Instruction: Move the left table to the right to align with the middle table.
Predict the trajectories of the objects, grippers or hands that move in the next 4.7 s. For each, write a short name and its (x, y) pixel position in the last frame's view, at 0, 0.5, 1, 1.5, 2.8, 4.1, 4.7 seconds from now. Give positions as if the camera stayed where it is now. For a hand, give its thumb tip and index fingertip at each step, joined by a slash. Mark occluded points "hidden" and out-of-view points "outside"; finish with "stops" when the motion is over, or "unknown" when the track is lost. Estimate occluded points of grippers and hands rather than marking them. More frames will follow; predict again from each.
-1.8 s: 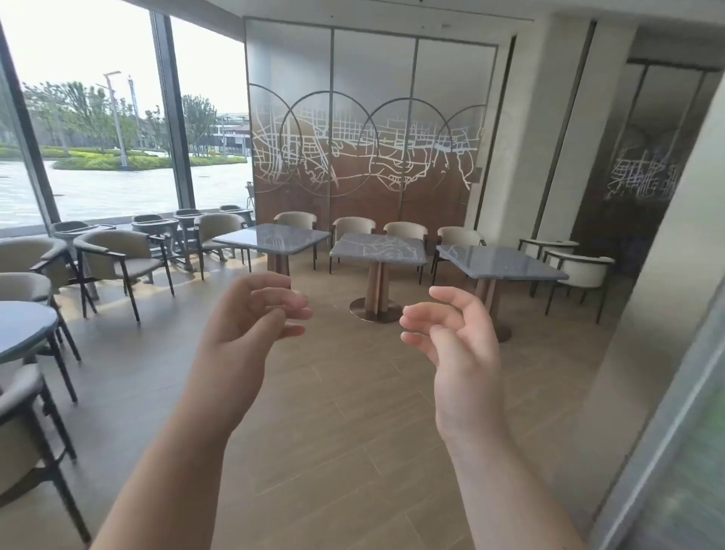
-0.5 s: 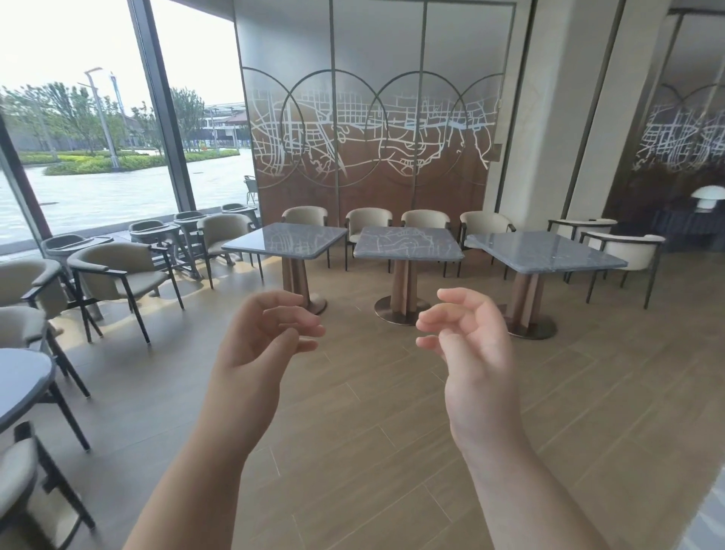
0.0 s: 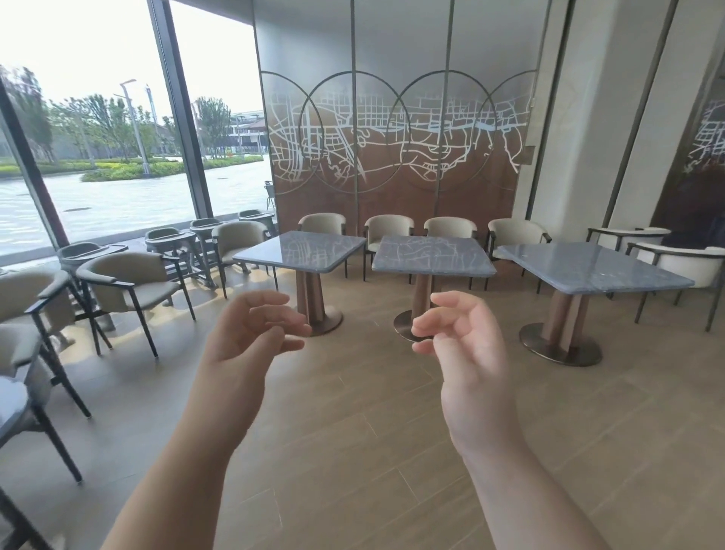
left hand: (278, 335)/(286, 305) (276, 287)/(281, 270) (207, 263)/(211, 249) (213, 253)/(217, 243) (273, 220)/(276, 214) (305, 254)/(306, 255) (316, 263)/(317, 270)
right hand: (441, 338)/(430, 303) (376, 288)/(369, 268) (276, 254)/(270, 240) (268, 248)/(266, 237) (302, 216)/(301, 211) (326, 257)/(324, 255) (325, 264)/(328, 270)

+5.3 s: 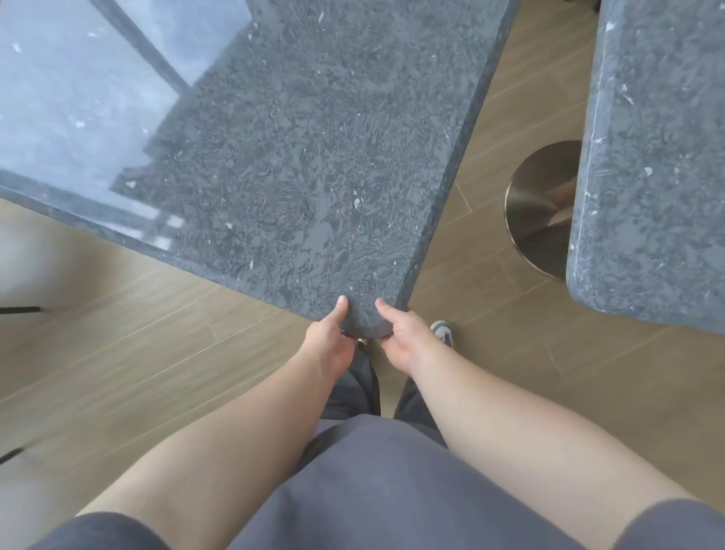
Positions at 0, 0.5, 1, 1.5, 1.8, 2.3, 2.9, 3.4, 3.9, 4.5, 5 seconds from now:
square gray stone-top pedestal table: (266, 102) (264, 93) (283, 93) (288, 86) (292, 82) (290, 105) (287, 106) (297, 88) (294, 89) stops
left hand: (349, 296)/(352, 302) (348, 296)/(359, 299) (390, 288)/(401, 289) (433, 273)/(434, 281) (455, 264)/(456, 273) (455, 261)/(447, 279) (454, 267)/(449, 281) (454, 262)/(451, 274) (457, 265)/(451, 268) (463, 261)/(456, 263) (486, 261)/(478, 262)
right hand: (374, 301)/(370, 297) (370, 302)/(367, 304) (411, 293)/(403, 295) (453, 277)/(443, 278) (477, 267)/(465, 267) (482, 266)/(470, 270) (483, 265)/(471, 267) (481, 265)/(469, 271) (483, 265)/(471, 269) (494, 262)/(480, 266) (517, 257)/(503, 263)

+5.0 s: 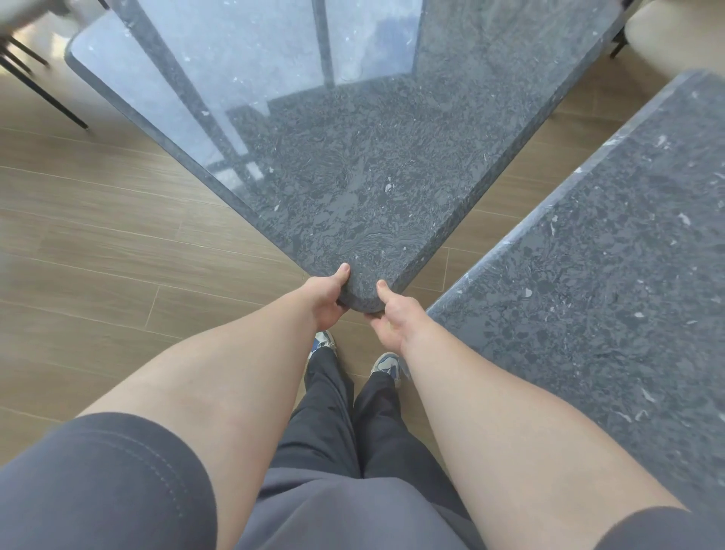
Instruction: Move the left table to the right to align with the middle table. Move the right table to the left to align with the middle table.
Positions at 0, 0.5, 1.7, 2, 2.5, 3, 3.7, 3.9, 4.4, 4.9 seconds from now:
square gray stone-top pedestal table: (346, 88) (346, 88) (379, 80) stops
left hand: (350, 267)/(351, 271) (360, 273)/(360, 280) (157, 230)/(175, 219) outside outside outside outside outside outside outside
right hand: (375, 282)/(368, 284) (389, 288)/(377, 290) (275, 246)/(270, 220) (32, 166)/(11, 135) outside outside outside outside outside outside

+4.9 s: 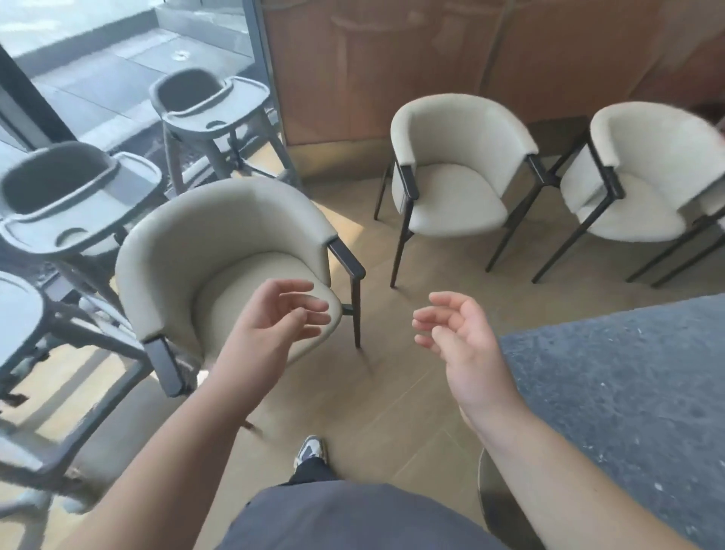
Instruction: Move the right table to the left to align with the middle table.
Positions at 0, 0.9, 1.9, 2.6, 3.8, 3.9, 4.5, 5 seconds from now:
left hand: (296, 315)/(311, 293) (558, 155)/(576, 153) (670, 135)/(692, 134) outside outside outside outside outside
right hand: (441, 334)/(429, 302) (610, 219)/(621, 200) (679, 180)/(704, 168) outside outside outside outside outside

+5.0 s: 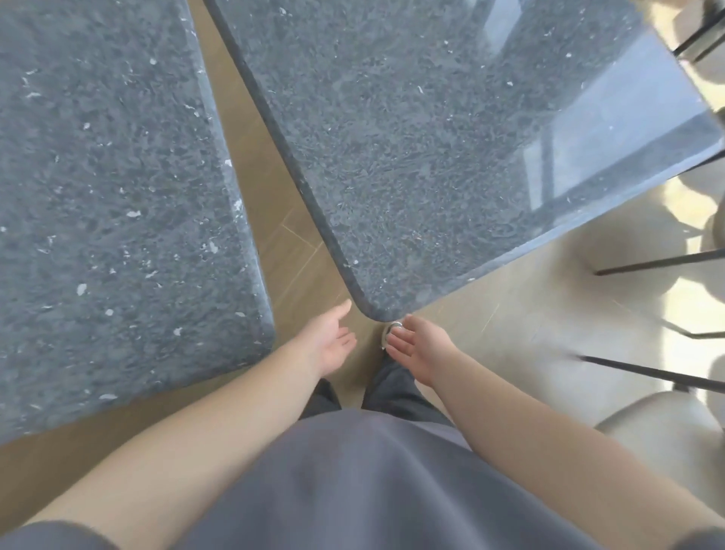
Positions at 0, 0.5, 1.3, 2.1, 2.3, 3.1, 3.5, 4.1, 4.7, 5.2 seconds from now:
square gray stone-top pedestal table: (453, 102) (457, 123) (453, 121) (438, 118) (433, 114) (430, 108) (429, 114) (419, 126) (430, 119) (434, 122)
left hand: (354, 300)/(341, 321) (372, 289)/(386, 290) (374, 284)/(386, 295) (340, 282)/(359, 293) (327, 281)/(346, 291) (304, 277)/(325, 286) (308, 283)/(319, 285) (312, 283)/(330, 285) (314, 281)/(335, 283) (318, 284)/(336, 285)
right hand: (403, 319)/(398, 325) (415, 271)/(403, 289) (417, 276)/(402, 288) (385, 274)/(374, 286) (372, 275)/(364, 285) (351, 274)/(340, 285) (350, 279)/(341, 290) (358, 268)/(346, 277) (360, 269)/(352, 281) (362, 274)/(354, 284)

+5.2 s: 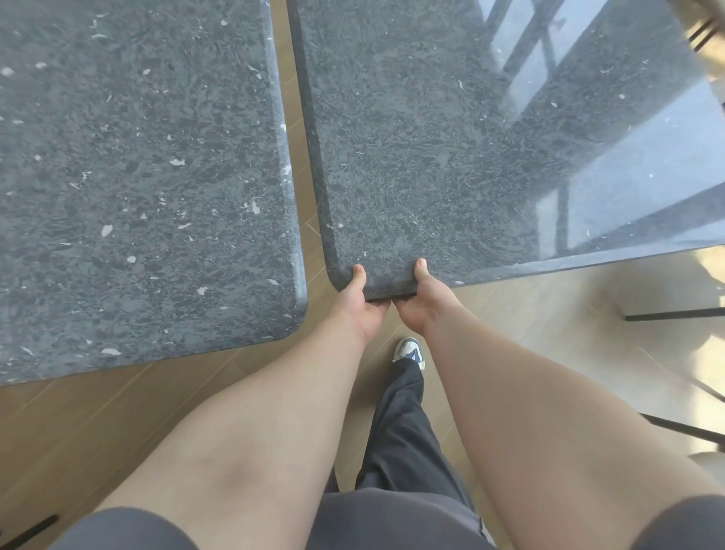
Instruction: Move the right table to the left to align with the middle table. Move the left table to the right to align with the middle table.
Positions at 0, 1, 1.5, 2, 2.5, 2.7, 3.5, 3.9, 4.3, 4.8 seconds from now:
square gray stone-top pedestal table: (504, 113) (495, 113) (496, 113) (493, 108) (489, 115) (479, 123) (487, 122) (495, 115) stops
left hand: (361, 263)/(377, 269) (350, 286)/(368, 293) (348, 289)/(365, 296) (350, 288)/(365, 293) (349, 286)/(374, 299) (348, 285)/(374, 298) (347, 286)/(359, 292) (445, 310)/(443, 304) (660, 278)/(680, 270) outside
right hand: (411, 259)/(397, 271) (403, 279)/(387, 289) (402, 280)/(388, 289) (402, 282)/(386, 297) (404, 281)/(379, 295) (399, 277)/(378, 287) (401, 283)/(378, 291) (530, 304)/(507, 296) outside outside

